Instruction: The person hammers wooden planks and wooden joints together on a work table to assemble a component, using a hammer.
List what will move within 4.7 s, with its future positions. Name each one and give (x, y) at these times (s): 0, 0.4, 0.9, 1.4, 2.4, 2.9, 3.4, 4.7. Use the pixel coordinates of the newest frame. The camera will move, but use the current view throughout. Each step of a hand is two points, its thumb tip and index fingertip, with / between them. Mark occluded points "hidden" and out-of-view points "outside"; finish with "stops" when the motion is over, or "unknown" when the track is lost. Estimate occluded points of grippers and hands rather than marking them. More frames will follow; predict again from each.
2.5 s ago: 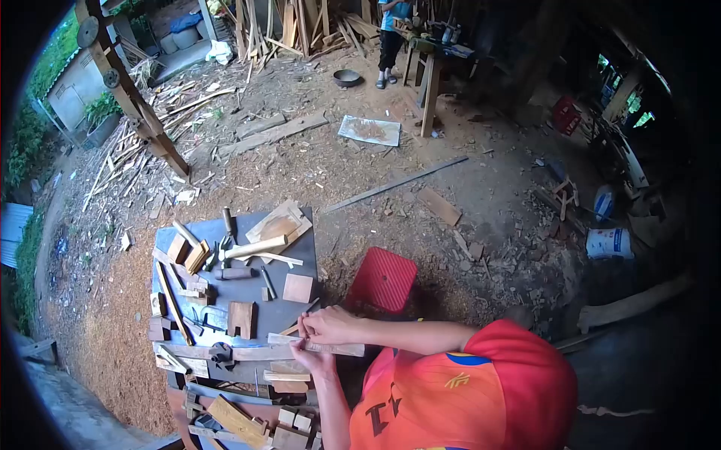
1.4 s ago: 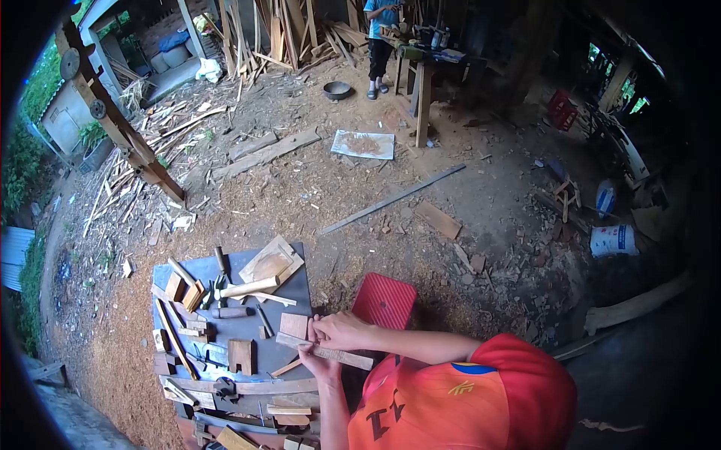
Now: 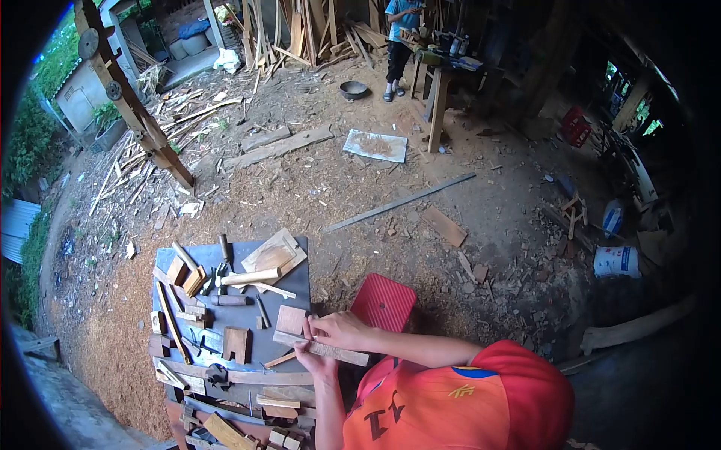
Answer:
long pale wooden strip: (321, 349) (320, 350) (329, 351) (319, 355) (298, 358) (299, 357) (270, 390) (220, 440)
left hand: (303, 341)/(304, 317) (303, 344)/(305, 322) (304, 343)/(305, 322) (299, 342)/(305, 340) (288, 342)/(300, 350) (291, 343)/(306, 344) (270, 360)/(274, 349) (245, 408)/(244, 399)
right hand: (317, 338)/(319, 331) (317, 341)/(317, 335) (320, 341)/(315, 334) (481, 134)/(481, 120) (386, 251)/(391, 238) (331, 371)/(340, 355) (324, 384)/(326, 367) (301, 408)/(294, 392)

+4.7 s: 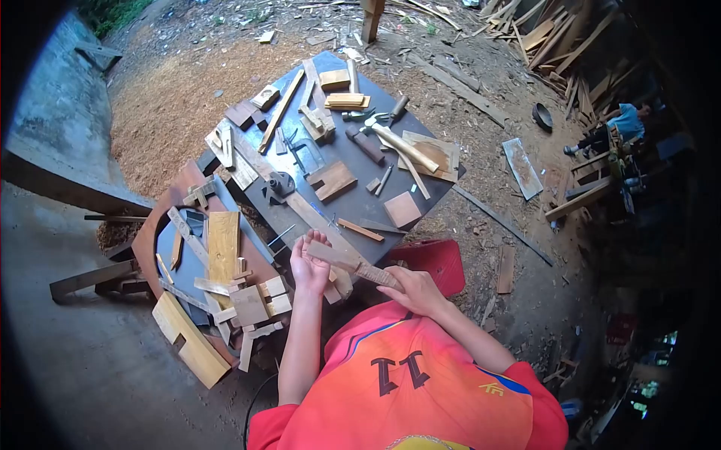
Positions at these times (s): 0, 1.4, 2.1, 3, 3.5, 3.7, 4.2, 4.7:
long pale wooden strip: (355, 264) (377, 171) stops
small brown wooden block with a nail: (281, 141) (281, 141) (281, 141) (281, 141) (279, 144) (278, 145) (276, 148) (257, 162)
left hand: (299, 239)/(309, 231) (320, 230)/(330, 231) (307, 241)/(316, 234) (299, 221)/(306, 225) (281, 232)/(296, 224) (281, 230)/(292, 217) (285, 231)/(299, 236) (296, 255)/(311, 260)
right hand: (382, 290)/(388, 271) (358, 174)/(355, 161) (292, 163)/(289, 146) (279, 71)/(276, 74) (269, 144)/(282, 126) (270, 141)/(284, 122) (272, 139)/(281, 140) (269, 157)/(261, 148)

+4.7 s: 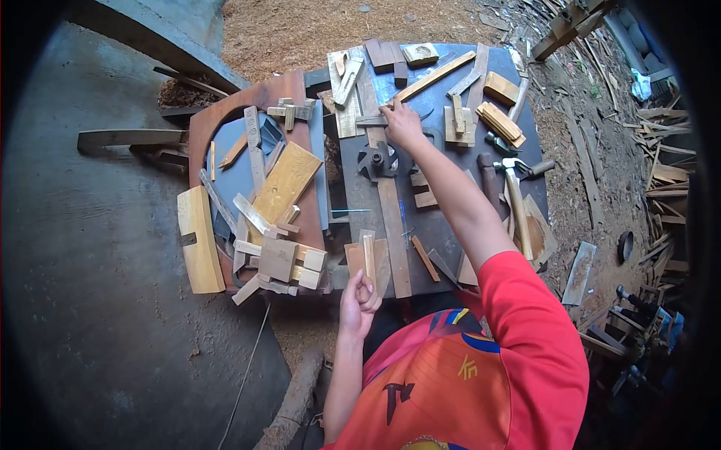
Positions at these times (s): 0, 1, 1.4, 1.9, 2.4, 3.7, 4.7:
small brown wooden block with a nail: (372, 120) (429, 273) (455, 280) (371, 253) (376, 268) (461, 273) (155, 130)
claw hammer with a wooden handle: (518, 206) (518, 206) (518, 206) (518, 206) (518, 206) (512, 203) (526, 223)
left hand: (355, 272)/(367, 289) (445, 249)/(436, 266) (478, 260)/(465, 277) (370, 225)/(378, 246) (374, 241)/(380, 261) (481, 251)/(468, 268) (126, 109)/(151, 111)
right hand: (389, 126)/(386, 110) (460, 291)/(458, 283) (476, 302)/(474, 292) (444, 290)/(449, 285) (413, 282)/(418, 274) (516, 241)/(526, 233) (518, 265)/(528, 252)

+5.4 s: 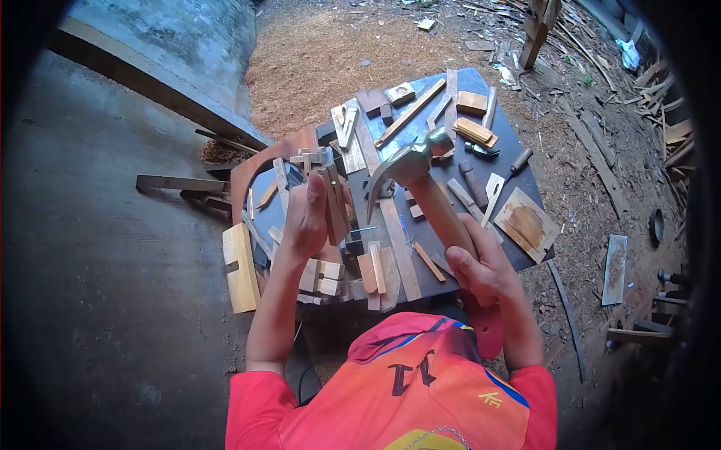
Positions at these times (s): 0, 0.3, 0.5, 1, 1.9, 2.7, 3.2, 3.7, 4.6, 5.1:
small brown wooden block with a nail: (333, 205) (332, 220) (328, 223) (347, 219) (348, 224) (363, 230) (413, 240) (431, 235) (435, 239) (431, 241)
claw hammer with a wooden handle: (439, 214) (421, 200) (414, 197) (411, 215) (445, 236) (450, 209) (466, 232) (465, 252) (440, 269) (439, 269)
left hand: (305, 174)/(344, 201) (314, 190)/(342, 215) (304, 198)/(338, 216) (320, 189)/(350, 213) (339, 184)/(364, 196) (344, 200)/(374, 223) (393, 217)/(416, 232) (422, 213)/(430, 227) (433, 234)/(439, 238) (425, 234)/(434, 238)
right hand: (446, 252)/(439, 228) (427, 244)/(427, 217) (409, 241)/(417, 212) (395, 257)/(409, 229) (437, 262)/(446, 223) (423, 243)/(433, 228) (453, 239)/(459, 230) (458, 238)/(456, 242) (450, 250)/(443, 255) (440, 253)/(435, 252)

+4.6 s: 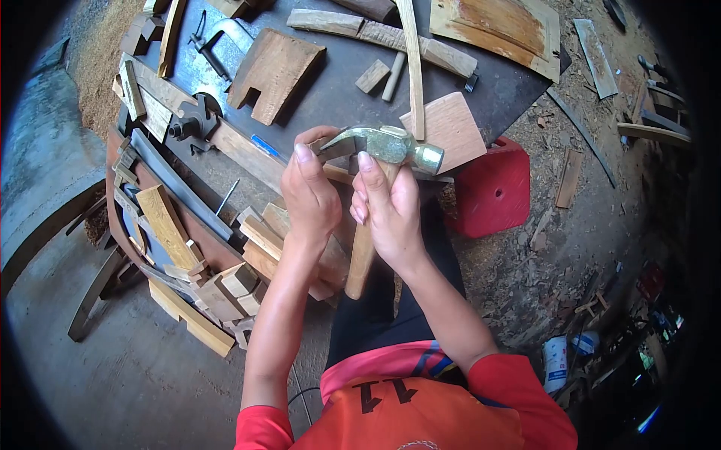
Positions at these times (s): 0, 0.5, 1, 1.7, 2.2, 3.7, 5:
small brown wooden block with a nail: (319, 147) (315, 154) (337, 135) (332, 132) (433, 144) (520, 125) (354, 135)
claw hammer with a wooden handle: (374, 202) (374, 194) (401, 184) (464, 179) (505, 178) (530, 208) (431, 176)
left hand: (300, 145)/(331, 135) (288, 155)/(323, 140) (309, 127)/(340, 123) (272, 105)/(333, 112) (380, 78)/(435, 120) (522, 118)/(518, 113) (349, 146)/(351, 121)
right hand: (366, 156)/(359, 172) (351, 171)/(341, 168) (379, 157)/(374, 167) (420, 167)/(433, 147) (458, 166)/(476, 147) (528, 156)/(546, 157) (408, 162)/(399, 162)

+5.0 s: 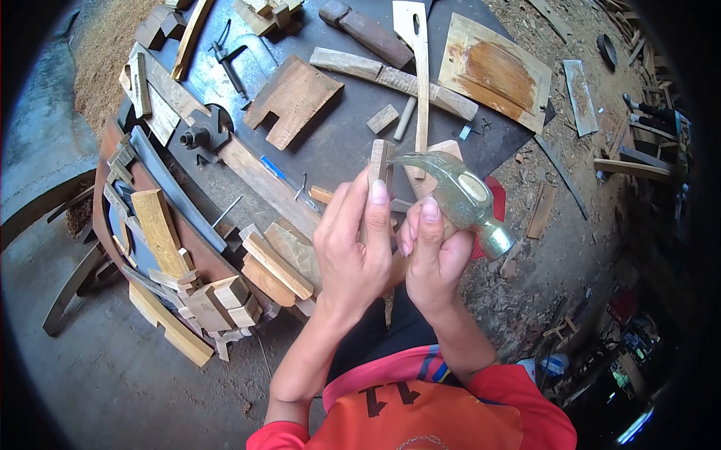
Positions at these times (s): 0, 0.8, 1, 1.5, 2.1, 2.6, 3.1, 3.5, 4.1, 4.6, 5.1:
small brown wooden block with a nail: (380, 180) (358, 203) (362, 213) (378, 220) (395, 215) (384, 263) (384, 349) (415, 380) (407, 390) outside hidden
claw hammer with a wooden handle: (437, 219) (441, 226) (447, 235) (454, 244) (461, 247) (477, 290) (509, 353) (517, 375) (534, 383) hidden hidden
left hand: (378, 190)/(376, 167) (326, 188)/(364, 199) (331, 189)/(377, 218) (352, 205)/(391, 235) (374, 220)/(386, 238) (368, 254)/(360, 293) (369, 345)/(354, 370) (394, 389)/(367, 402) (399, 424)/(411, 365) unknown
right hand: (422, 208)/(412, 205) (422, 236)/(415, 210) (431, 256)/(421, 219) (420, 274)/(439, 223) (444, 266)/(432, 252) (432, 318)/(447, 283) (420, 410)/(441, 379) (417, 430)/(445, 409) (423, 425)/(449, 424) outside unknown

